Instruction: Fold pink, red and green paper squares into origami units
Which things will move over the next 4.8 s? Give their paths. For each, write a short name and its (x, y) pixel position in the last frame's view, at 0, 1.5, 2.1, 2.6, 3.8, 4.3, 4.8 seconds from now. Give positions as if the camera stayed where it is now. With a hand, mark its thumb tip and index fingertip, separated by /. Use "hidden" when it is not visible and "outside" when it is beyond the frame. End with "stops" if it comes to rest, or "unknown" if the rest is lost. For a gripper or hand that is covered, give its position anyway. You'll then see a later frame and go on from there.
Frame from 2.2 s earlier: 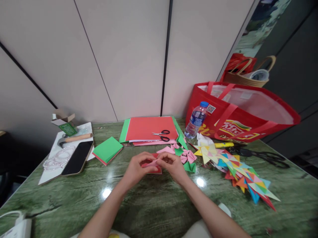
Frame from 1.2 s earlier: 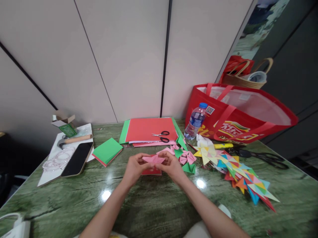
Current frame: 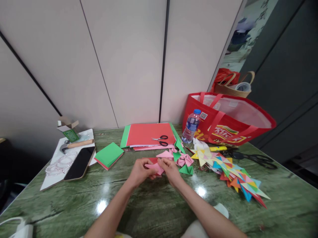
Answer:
folded pink origami unit: (156, 168) (173, 149) stops
red paper square: (153, 163) (153, 167) (150, 160) (152, 161) (159, 157) stops
left hand: (160, 170)/(154, 169) (151, 180)/(151, 164) (149, 164)/(150, 170) (150, 168)/(151, 171) (155, 163)/(153, 158) stops
right hand: (158, 160)/(160, 168) (175, 153)/(178, 144) (165, 161)/(164, 160) (156, 177)/(155, 166) (159, 164)/(162, 151) (160, 164)/(161, 158) (159, 164)/(161, 159)

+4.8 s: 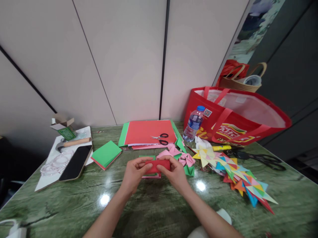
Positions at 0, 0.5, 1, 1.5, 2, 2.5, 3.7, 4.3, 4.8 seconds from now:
left hand: (154, 165)/(154, 159) (154, 165)/(153, 160) (154, 165)/(154, 161) (154, 165)/(154, 162) (154, 166)/(154, 164) (157, 171)/(157, 166) (154, 170)/(158, 167) (154, 169)/(158, 166) (152, 167)/(154, 162)
right hand: (158, 166)/(160, 161) (158, 166)/(161, 161) (159, 166)/(161, 163) (160, 163)/(160, 164) (159, 165)/(158, 166) (161, 163)/(161, 167) (158, 170)/(158, 159) (157, 173)/(158, 166) (159, 170)/(161, 167)

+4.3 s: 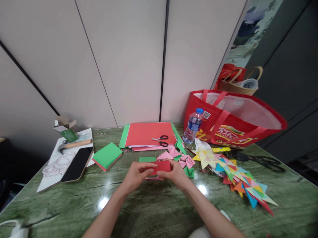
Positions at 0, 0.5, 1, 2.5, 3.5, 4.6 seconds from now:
red paper square: (161, 167) (157, 165) (156, 163) (154, 163) (157, 162) (157, 161)
left hand: (154, 170)/(158, 167) (152, 168)/(154, 163) (156, 168)/(154, 161) (152, 172)/(155, 159) (150, 161)/(157, 160) (153, 163)/(157, 159)
right hand: (158, 174)/(158, 167) (159, 171)/(161, 168) (161, 167)/(163, 168) (161, 164)/(160, 158) (164, 163)/(163, 156) (156, 172)/(155, 171)

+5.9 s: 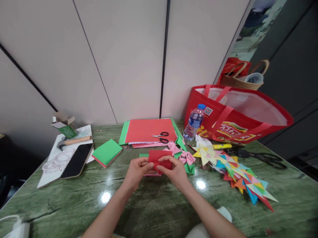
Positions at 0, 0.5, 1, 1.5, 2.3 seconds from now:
left hand: (156, 165)/(157, 161) (157, 164)/(156, 163) (155, 168)/(157, 164) (157, 171)/(157, 169) (158, 170)/(159, 172)

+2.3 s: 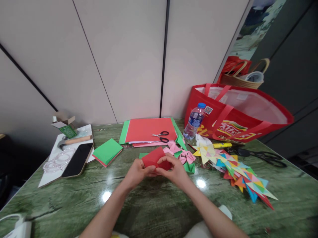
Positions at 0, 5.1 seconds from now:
red paper square: (156, 161) (156, 170)
left hand: (158, 169)/(159, 170) (150, 161)/(150, 158)

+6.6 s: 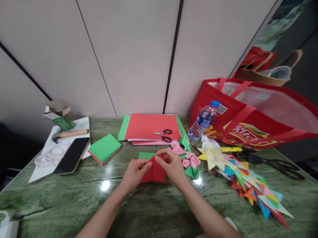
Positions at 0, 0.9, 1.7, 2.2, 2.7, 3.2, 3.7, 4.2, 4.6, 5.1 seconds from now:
red paper square: (155, 170) (151, 168) (150, 171) (150, 172) (151, 173) (150, 174) (151, 173) (153, 176) (151, 172) (149, 177)
left hand: (155, 164)/(154, 173) (151, 160)/(153, 165) (152, 163)/(153, 166) (153, 163)/(153, 166) (154, 165)/(154, 167) (154, 167)/(152, 168) (155, 168)/(150, 170) (157, 170)/(150, 173) (155, 167)/(151, 168) (152, 163)/(148, 169)
right hand: (156, 157)/(157, 155) (157, 158)/(154, 153) (154, 163)/(155, 157) (153, 164)/(153, 160) (153, 163)/(153, 161) (152, 164)/(152, 161) (152, 164)/(153, 159) (154, 159)/(154, 163) (153, 161)/(154, 164) (150, 165)/(152, 169)

